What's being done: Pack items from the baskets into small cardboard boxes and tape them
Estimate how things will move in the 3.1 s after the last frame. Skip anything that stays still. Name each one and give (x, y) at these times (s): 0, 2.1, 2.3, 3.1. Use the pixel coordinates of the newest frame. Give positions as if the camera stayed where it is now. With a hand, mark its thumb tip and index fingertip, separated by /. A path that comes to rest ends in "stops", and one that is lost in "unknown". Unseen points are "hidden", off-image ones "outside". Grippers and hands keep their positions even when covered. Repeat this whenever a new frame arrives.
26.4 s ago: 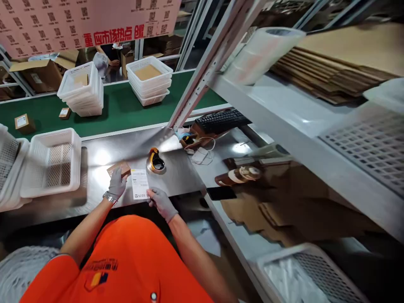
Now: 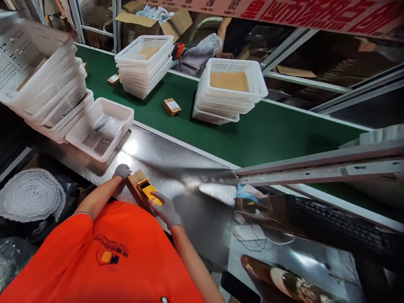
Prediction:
yellow tape dispenser: (150, 194) (191, 199) stops
long brown cardboard box: (140, 189) (154, 186) (154, 185) (155, 181)
left hand: (130, 173)/(129, 170) (143, 171)/(140, 175) unknown

